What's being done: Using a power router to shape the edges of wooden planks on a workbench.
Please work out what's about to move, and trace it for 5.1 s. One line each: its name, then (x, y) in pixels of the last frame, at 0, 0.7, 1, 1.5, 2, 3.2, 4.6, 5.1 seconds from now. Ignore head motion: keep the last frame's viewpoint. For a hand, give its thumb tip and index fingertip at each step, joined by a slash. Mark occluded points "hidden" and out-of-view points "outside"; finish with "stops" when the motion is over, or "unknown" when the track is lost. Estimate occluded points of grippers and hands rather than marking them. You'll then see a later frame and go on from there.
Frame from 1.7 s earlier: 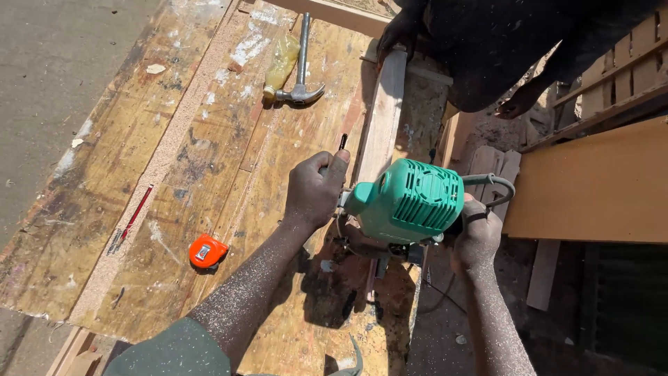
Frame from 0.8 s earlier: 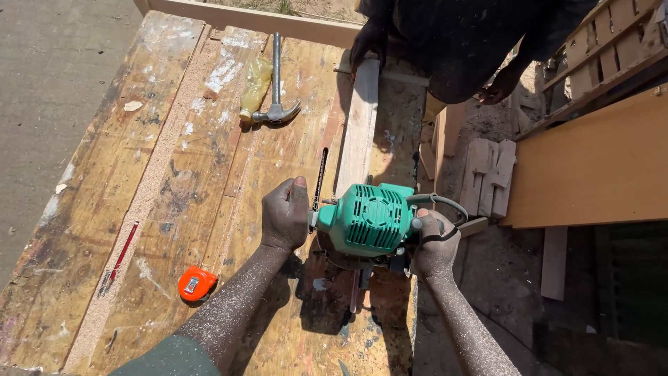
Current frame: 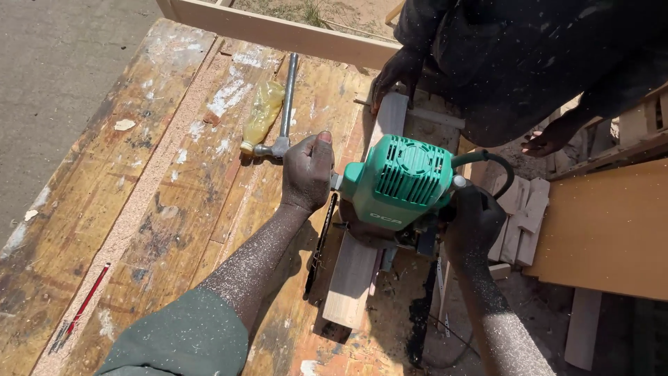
green power router: (397, 188) (420, 86) (421, 79) (418, 69) (414, 59) (418, 38) hidden outside
left hand: (324, 129)/(329, 164) (355, 43)/(348, 74) (352, 39)/(344, 69) (348, 33)/(349, 62) (349, 27)/(351, 54) (358, 7)/(351, 35) unknown
right hand: (457, 187)/(450, 207) (471, 88)/(465, 84) (475, 89)/(473, 97) (473, 78)/(464, 91) (464, 71)/(458, 83) (463, 46)/(456, 57) unknown

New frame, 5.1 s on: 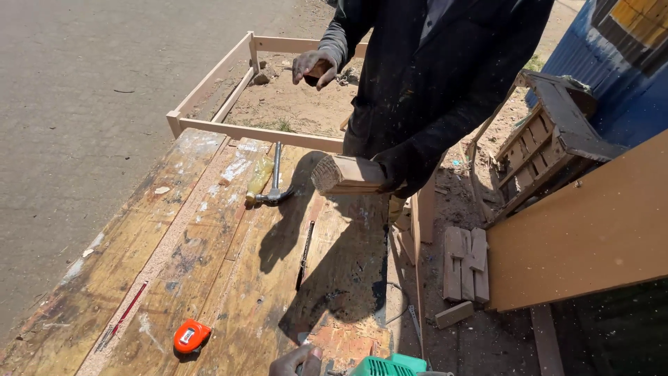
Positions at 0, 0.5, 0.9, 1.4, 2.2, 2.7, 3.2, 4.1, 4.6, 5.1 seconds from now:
green power router: (388, 368) outside (374, 349) (379, 308) (363, 265) (356, 255) (355, 254) (354, 238) (360, 215) (367, 179)
left hand: (320, 346)/(313, 343) (318, 342)/(325, 355) (312, 295)/(299, 323) (298, 260)/(289, 284) (296, 222)/(293, 244) (305, 219)/(304, 244) (305, 217)/(307, 243) (308, 208)/(309, 229) (312, 186)/(318, 202) (324, 153)/(329, 173)

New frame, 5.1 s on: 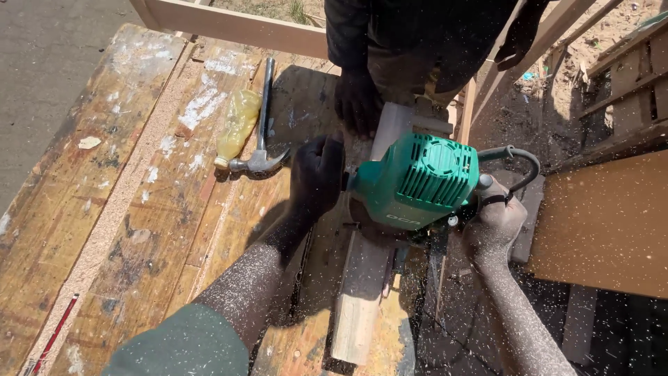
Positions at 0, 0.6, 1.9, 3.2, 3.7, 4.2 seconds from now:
green power router: (415, 186) (440, 84) (421, 121) outside outside (348, 374)
left hand: (335, 131)/(342, 167) (362, 51)/(354, 76) (342, 85)/(349, 80) outside (222, 371)/outside (241, 297)/(256, 324)
right hand: (482, 176)/(477, 194) (493, 84)/(484, 101) (478, 128)/(469, 143) outside unknown

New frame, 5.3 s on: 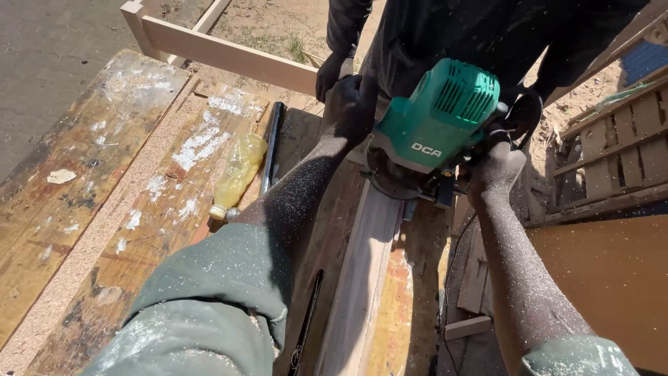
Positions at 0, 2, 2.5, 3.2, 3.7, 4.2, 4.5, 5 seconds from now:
green power router: (436, 125) hidden hidden outside outside outside outside outside
pale wooden plank: (365, 261) (371, 348) (409, 342) (405, 371) stops
left hand: (358, 66)/(361, 109) (438, 324)/(408, 283) (469, 328)/(432, 294) outside outside outside outside (328, 373)/outside

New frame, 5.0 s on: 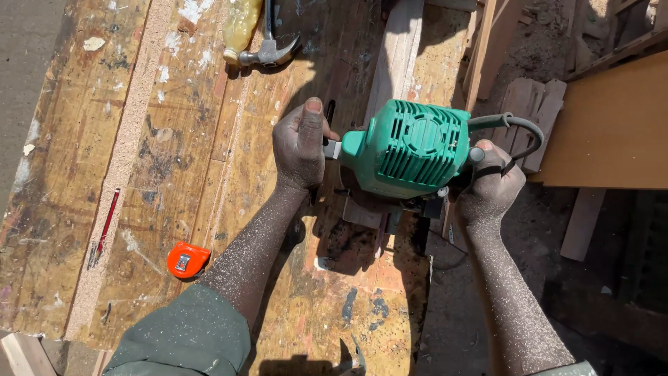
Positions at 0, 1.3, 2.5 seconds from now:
green power router: (405, 151) (341, 273) (379, 105)
left hand: (312, 101)/(327, 139) (246, 215)/(266, 248) (297, 40)/(305, 74)
right hand: (478, 148)/(471, 173) (424, 263)/(412, 281) (446, 101)/(432, 135)

